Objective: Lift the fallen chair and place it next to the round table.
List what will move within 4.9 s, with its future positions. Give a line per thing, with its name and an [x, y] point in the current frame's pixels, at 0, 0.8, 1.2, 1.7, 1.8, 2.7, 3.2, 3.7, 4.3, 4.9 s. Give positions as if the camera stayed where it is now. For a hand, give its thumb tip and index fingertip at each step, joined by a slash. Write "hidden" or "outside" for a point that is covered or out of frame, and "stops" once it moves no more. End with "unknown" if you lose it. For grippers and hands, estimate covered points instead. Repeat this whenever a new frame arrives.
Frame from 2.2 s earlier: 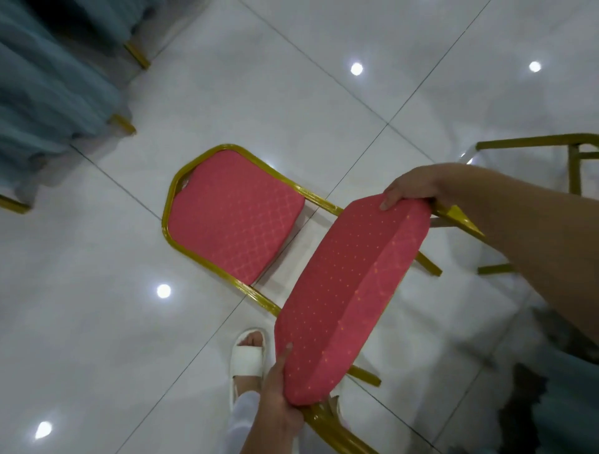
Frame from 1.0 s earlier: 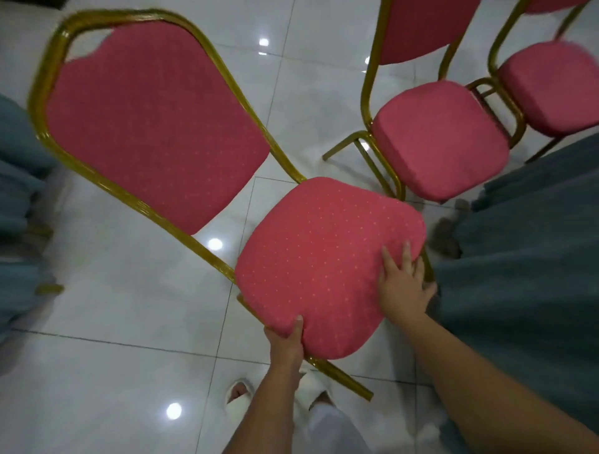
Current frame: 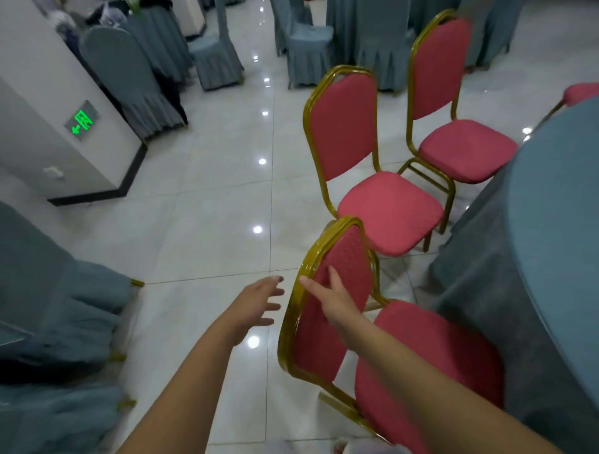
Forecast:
red chair with gold frame: [384, 346] [336, 374] outside outside outside outside hidden hidden hidden hidden
left hand: [278, 274]/[285, 277] [282, 284]/[297, 251] [300, 384]/[327, 382] unknown
right hand: [300, 275]/[323, 261] [280, 351]/[324, 303] outside unknown

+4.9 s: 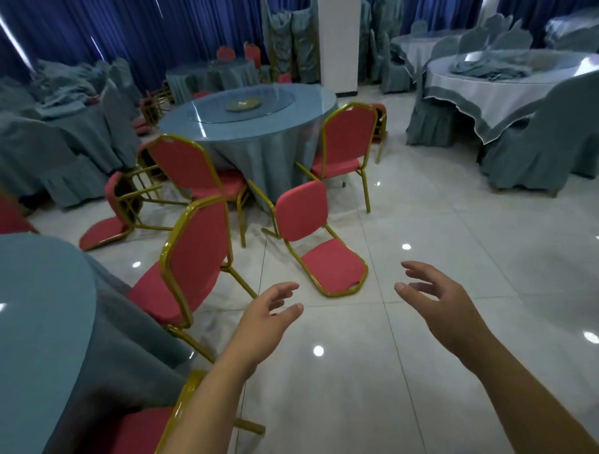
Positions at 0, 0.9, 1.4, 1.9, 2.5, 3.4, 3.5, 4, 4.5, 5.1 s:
red chair with gold frame: [312, 229] [312, 229] [312, 229] [312, 229] [323, 240] [310, 164] [309, 158] [298, 125] [277, 122] hidden
left hand: [301, 302]/[301, 283] [342, 171]/[339, 168] [338, 194]/[335, 194] [331, 265]/[327, 269] [322, 274]/[315, 271] [300, 197]/[292, 198] [295, 185]/[290, 186] [284, 143]/[274, 142] [243, 144]/[240, 142] [159, 151]/[157, 149]
right hand: [397, 282]/[400, 260] [393, 149]/[393, 147] [370, 164]/[368, 166] [356, 238]/[359, 237] [343, 254]/[352, 246] [343, 185]/[345, 186] [339, 177]/[340, 179] [304, 132]/[309, 132] [250, 126]/[244, 129] [169, 127]/[165, 127]

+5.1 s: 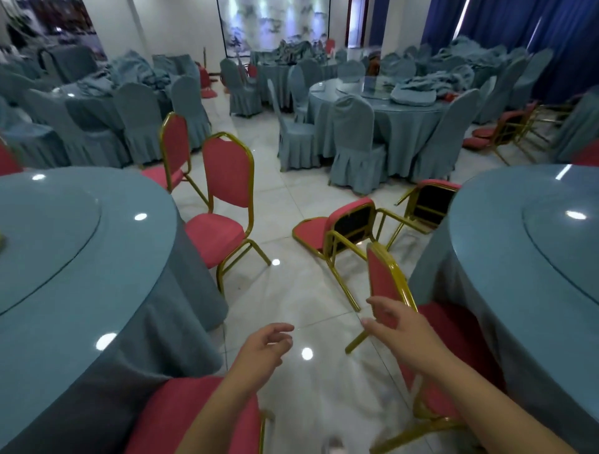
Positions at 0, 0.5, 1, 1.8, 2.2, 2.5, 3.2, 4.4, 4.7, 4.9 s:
red chair with gold frame: [337, 229] [337, 229] [337, 229] [337, 229] [337, 229] [337, 229] [337, 229] [331, 216] [343, 194] [352, 193]
left hand: [289, 340]/[296, 330] [283, 224]/[287, 219] [282, 163]/[285, 160] [320, 122]/[323, 122] [347, 129]/[349, 129] [339, 137]/[341, 138] [319, 179]/[319, 181] [329, 181]/[328, 184] [337, 157]/[338, 160] [347, 152]/[347, 156]
right hand: [360, 319]/[363, 298] [329, 203]/[330, 199] [324, 157]/[327, 157] [344, 133]/[348, 134] [353, 137]/[357, 139] [325, 140]/[327, 145] [293, 187]/[289, 194] [300, 197]/[294, 203] [302, 172]/[299, 176] [309, 170]/[308, 174]

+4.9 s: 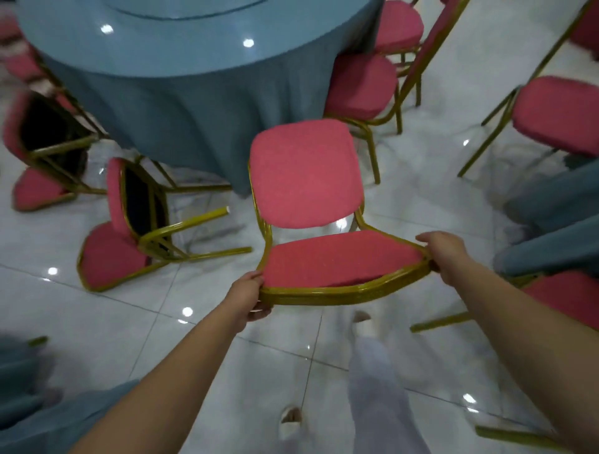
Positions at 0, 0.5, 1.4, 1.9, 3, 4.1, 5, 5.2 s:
red chair with gold frame: [314, 220] [298, 148] stops
red chair with gold frame: [129, 225] [129, 225] [129, 225] [129, 225] [157, 226] [95, 231] [152, 205] [149, 201]
left hand: [260, 276]/[267, 272] [258, 214]/[253, 206] [60, 320]/[70, 319] [56, 280]/[67, 282] [127, 233]/[147, 235] [62, 235]/[58, 254] [75, 204]/[78, 205] [18, 230]/[19, 236]
right hand: [416, 242]/[417, 244] [354, 197]/[358, 196] [124, 212]/[135, 205] [94, 165]/[107, 162] [126, 186]/[138, 180] [86, 170]/[87, 163] [41, 117]/[53, 110] outside

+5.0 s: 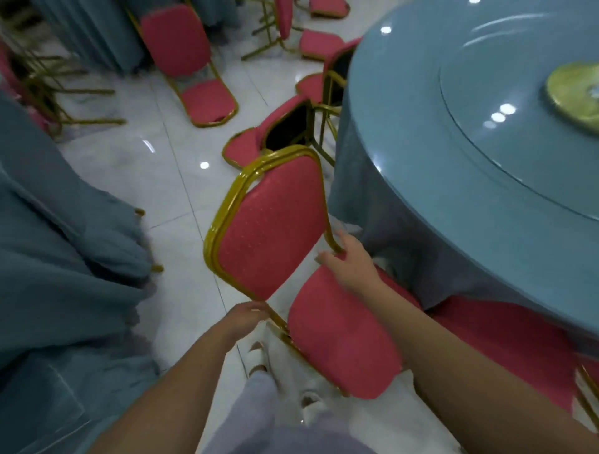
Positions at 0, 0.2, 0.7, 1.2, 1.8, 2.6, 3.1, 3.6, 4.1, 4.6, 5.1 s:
red chair with gold frame: [314, 292] [321, 212] stops
red chair with gold frame: [276, 133] [276, 133] [276, 133] [276, 133] [276, 133] [276, 133] [276, 133] [276, 133] [278, 166] [253, 137] [247, 112]
left hand: [269, 315]/[269, 310] [212, 308]/[209, 300] [103, 218]/[100, 208] [128, 144]/[126, 134] [145, 81]/[141, 75] [212, 30]/[220, 27] [224, 44]/[236, 47] [245, 97]/[254, 99] [262, 130]/[263, 131] [230, 81]/[233, 85] [205, 33]/[204, 37]
right hand: [319, 248]/[331, 229] [263, 215]/[278, 189] [127, 168]/[148, 144] [182, 133]/[201, 120] [212, 85]/[228, 82] [231, 70]/[249, 78] [211, 77]/[221, 91] [227, 116]/[229, 131] [237, 155]/[235, 161] [201, 115]/[197, 125] [165, 71]/[164, 78]

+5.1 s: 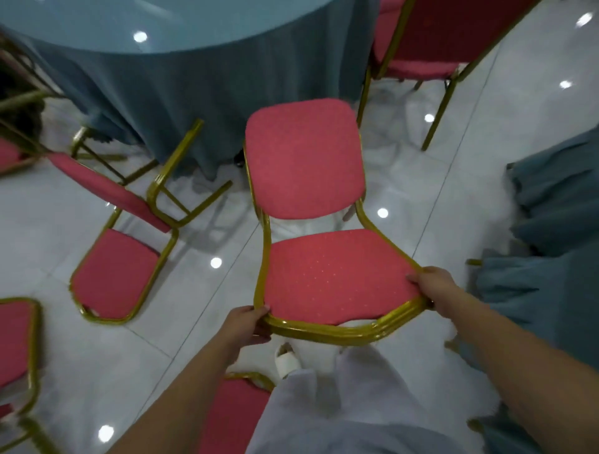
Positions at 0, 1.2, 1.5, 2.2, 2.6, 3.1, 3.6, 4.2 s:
red chair with gold frame: [314, 215] [317, 149] [317, 149] hidden hidden hidden hidden hidden
red chair with gold frame: [124, 229] [124, 229] [124, 229] [124, 229] [124, 229] [124, 229] [124, 229] [124, 254]
left hand: [270, 307]/[269, 318] [205, 246]/[195, 249] [129, 288]/[127, 293] outside outside outside [9, 293]/[18, 287] [80, 273]/[82, 276]
right hand: [406, 277]/[411, 276] [254, 158]/[233, 138] [172, 205]/[158, 186] outside outside outside [55, 310]/[82, 298] [124, 292]/[132, 299]

